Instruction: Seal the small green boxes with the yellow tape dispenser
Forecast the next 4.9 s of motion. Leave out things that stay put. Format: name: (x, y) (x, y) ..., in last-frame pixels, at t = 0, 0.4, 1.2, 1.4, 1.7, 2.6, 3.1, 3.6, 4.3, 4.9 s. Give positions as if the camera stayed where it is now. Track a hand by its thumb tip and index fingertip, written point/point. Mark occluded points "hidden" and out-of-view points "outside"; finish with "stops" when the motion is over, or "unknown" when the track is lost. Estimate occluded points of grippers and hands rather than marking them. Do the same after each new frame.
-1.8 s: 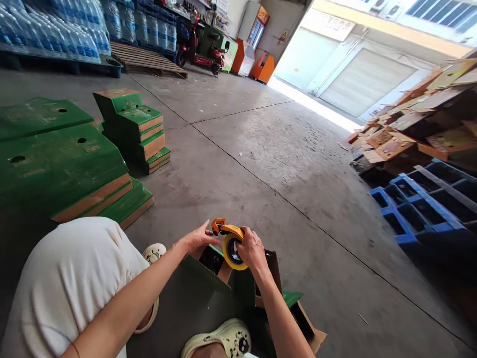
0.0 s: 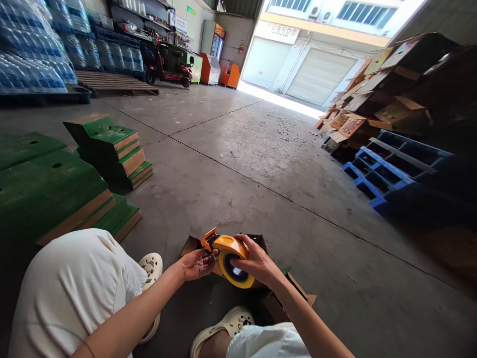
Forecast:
yellow tape dispenser: (232, 258) (229, 256) (228, 259) (227, 261) (225, 264) (227, 258) (225, 253) (228, 246) (240, 244) (207, 234)
left hand: (212, 250)/(214, 249) (210, 252)/(209, 247) (209, 237)/(206, 238) (211, 243)/(208, 239) (210, 245)/(205, 237) (196, 239)/(195, 224) (201, 242)/(199, 244) (209, 244)/(209, 235) (196, 257)/(199, 252) (194, 255)/(202, 250)
right hand: (234, 262)/(232, 239) (229, 264)/(229, 241) (231, 271)/(229, 247) (228, 271)/(227, 249) (224, 274)/(221, 249) (234, 277)/(226, 247) (233, 271)/(221, 244) (235, 261)/(227, 244) (237, 260)/(228, 236) (211, 247)/(205, 225)

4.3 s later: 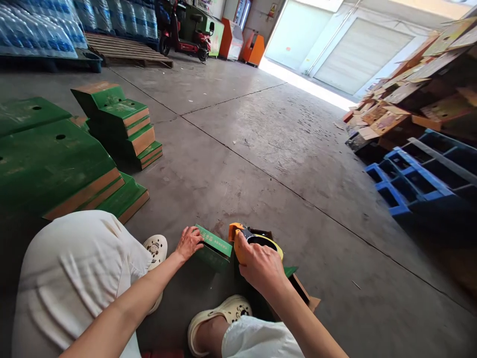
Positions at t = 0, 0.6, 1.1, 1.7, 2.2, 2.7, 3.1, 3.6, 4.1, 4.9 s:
yellow tape dispenser: (252, 245) (217, 229) (190, 209) (184, 215) (206, 232) (206, 235) stops
small green cardboard box: (212, 249) (210, 248) (208, 246) (206, 243) (202, 243) stops
right hand: (247, 261)/(239, 233) (221, 244)/(215, 219) (190, 223)/(189, 201) (183, 225)/(184, 208) (208, 243)/(206, 224) (210, 246)/(206, 229) stops

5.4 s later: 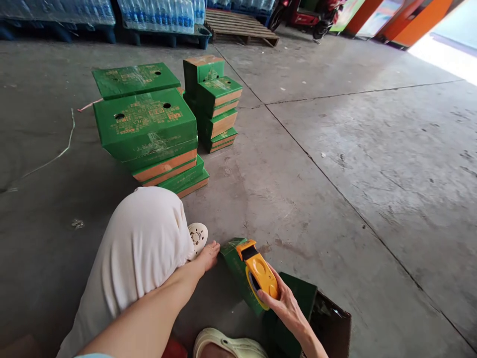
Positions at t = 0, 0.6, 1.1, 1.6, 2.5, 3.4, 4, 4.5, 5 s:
yellow tape dispenser: (259, 274) (260, 275) (260, 274) (258, 263) (262, 260) (261, 275) (287, 331) (282, 330) (283, 330)
small green cardboard box: (241, 272) (241, 274) (242, 275) (248, 282) (252, 284) (245, 280) (249, 274) stops
left hand: (221, 258)/(225, 257) (224, 250)/(230, 243) (234, 256)/(236, 232) (239, 262)/(242, 244) (249, 293)/(258, 276) (246, 300)/(253, 278) (240, 291)/(252, 276) (238, 285)/(248, 278) (238, 282)/(259, 275)
right hand: (259, 288)/(259, 261) (260, 286)/(260, 260) (262, 285)/(260, 259) (258, 270)/(259, 248) (258, 262)/(257, 245) (257, 286)/(257, 262) outside/(279, 306) (285, 356)/(273, 307) (282, 356)/(270, 307)

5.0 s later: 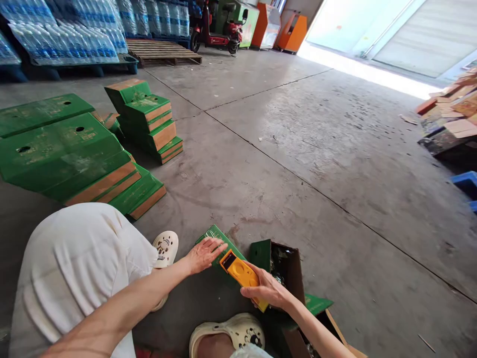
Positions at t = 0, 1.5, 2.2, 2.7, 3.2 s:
yellow tape dispenser: (243, 275) (246, 289) (259, 308) (263, 331) (253, 321)
small green cardboard box: (219, 249) (213, 257) (204, 256) stops
left hand: (211, 263)/(225, 247) (201, 269)/(219, 242) (210, 283)/(229, 259) stops
right hand: (242, 293)/(234, 265) (250, 310)/(241, 279) (266, 334)/(250, 296) outside/(258, 311) (257, 349)/(253, 307)

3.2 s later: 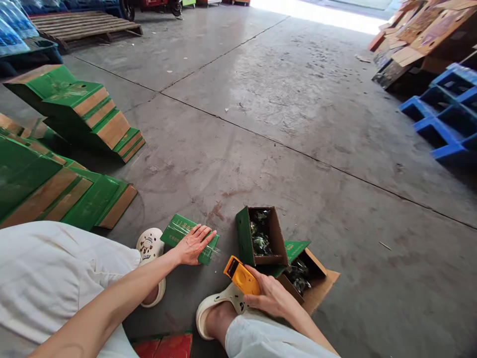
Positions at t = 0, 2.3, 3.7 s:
yellow tape dispenser: (243, 278) (235, 265) (227, 267)
small green cardboard box: (189, 239) hidden (196, 250)
right hand: (248, 299)/(243, 266) (227, 263)/(227, 249) (235, 274)/(224, 248)

